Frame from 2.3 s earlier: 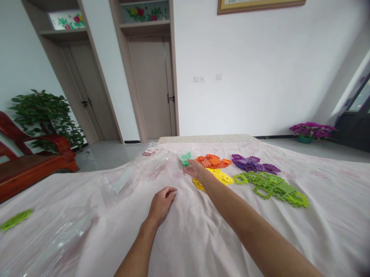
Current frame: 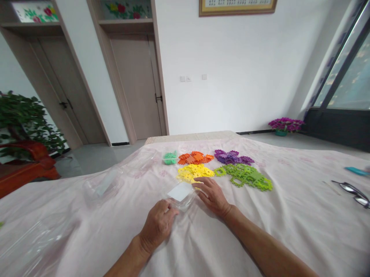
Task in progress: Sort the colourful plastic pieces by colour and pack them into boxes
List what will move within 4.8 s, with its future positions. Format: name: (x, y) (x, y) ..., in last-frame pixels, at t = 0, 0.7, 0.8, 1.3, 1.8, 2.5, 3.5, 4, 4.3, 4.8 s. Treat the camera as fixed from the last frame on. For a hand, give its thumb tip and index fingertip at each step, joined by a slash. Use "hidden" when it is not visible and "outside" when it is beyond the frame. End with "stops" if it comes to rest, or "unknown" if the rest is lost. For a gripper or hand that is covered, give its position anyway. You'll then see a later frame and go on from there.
clear plastic box base: (180, 202) (167, 198) (166, 197) (166, 197) (166, 197) (168, 200) (163, 197) stops
clear lid with white label: (181, 192) (226, 167) (226, 168) stops
yellow plastic snowflake piece: hidden hidden hidden hidden hidden (202, 178) (159, 198) (159, 198) (159, 198) hidden
left hand: (170, 212)/(177, 215) (149, 198)/(154, 197) (150, 195)/(152, 189) (155, 183)/(153, 174) (150, 185)/(151, 175) (156, 187)/(158, 177) (150, 184)/(152, 177) (150, 184)/(152, 179) (151, 185)/(153, 180) (152, 187)/(154, 180)
right hand: (198, 192)/(193, 187) (236, 174)/(232, 167) (237, 177)/(232, 169) (213, 178)/(210, 174) (194, 183)/(196, 170) (199, 180)/(199, 176) (190, 182)/(184, 176) (182, 183)/(180, 182) (189, 173)/(185, 170) (190, 172)/(186, 169)

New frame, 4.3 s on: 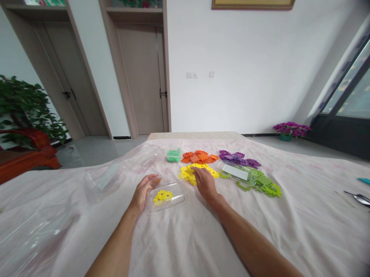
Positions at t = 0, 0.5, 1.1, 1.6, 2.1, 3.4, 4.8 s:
right hand: (195, 172)/(191, 169) (196, 172)/(192, 168) (196, 178)/(195, 174) (193, 174)/(190, 169) (197, 180)/(196, 176) (191, 175)/(189, 173) (194, 173)/(190, 176)

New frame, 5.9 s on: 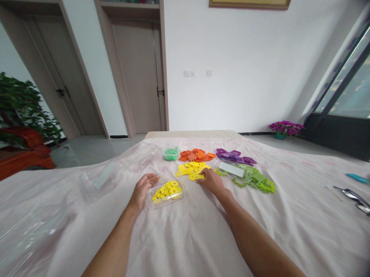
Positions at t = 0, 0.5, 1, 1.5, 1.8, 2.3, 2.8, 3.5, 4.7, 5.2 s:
yellow plastic snowflake piece: (200, 177) (192, 170) hidden hidden hidden hidden hidden hidden hidden hidden
right hand: (198, 181)/(202, 175) (190, 171)/(192, 171) (201, 172)/(200, 167) (201, 176)/(203, 171) (201, 176)/(203, 171) (200, 176)/(202, 171) (192, 170)/(193, 172) (185, 176)/(181, 169) (177, 169)/(173, 167) (187, 172)/(190, 171)

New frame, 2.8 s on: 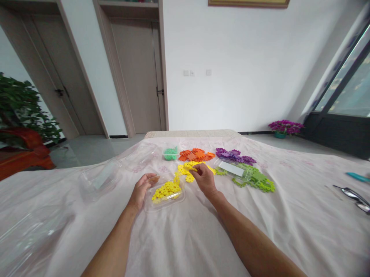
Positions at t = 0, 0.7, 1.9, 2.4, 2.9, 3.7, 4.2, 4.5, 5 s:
right hand: (192, 170)/(193, 172) (185, 176)/(181, 169) (177, 168)/(172, 166) (187, 172)/(190, 170) (188, 173)/(190, 171) (188, 168)/(188, 170) (193, 169)/(191, 168) (188, 179)/(194, 173) (190, 181)/(193, 177)

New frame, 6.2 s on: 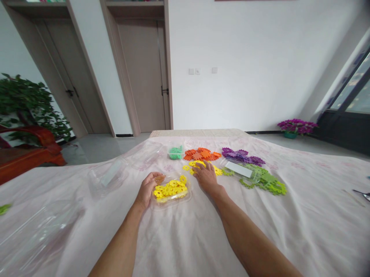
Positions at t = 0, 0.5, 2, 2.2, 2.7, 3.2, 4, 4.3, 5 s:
yellow plastic snowflake piece: hidden hidden (194, 165) (187, 172) hidden hidden hidden hidden hidden
right hand: (195, 174)/(192, 169) (199, 163)/(197, 167) (197, 165)/(193, 163) (190, 167)/(186, 166) (209, 173)/(213, 162) (211, 175)/(212, 169) (207, 168)/(202, 163) (196, 173)/(191, 169) (211, 176)/(210, 172)

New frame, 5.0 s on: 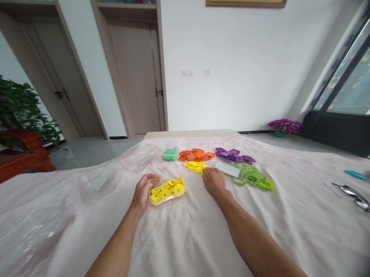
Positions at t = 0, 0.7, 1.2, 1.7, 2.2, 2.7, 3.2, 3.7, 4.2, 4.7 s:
right hand: (204, 175)/(203, 172) (203, 175)/(207, 172) (209, 173)/(209, 175) (203, 166)/(200, 164) (199, 173)/(197, 168) (197, 174)/(198, 172) (201, 173)/(198, 170) (198, 168)/(196, 161) (192, 173)/(194, 163) (190, 171)/(194, 166)

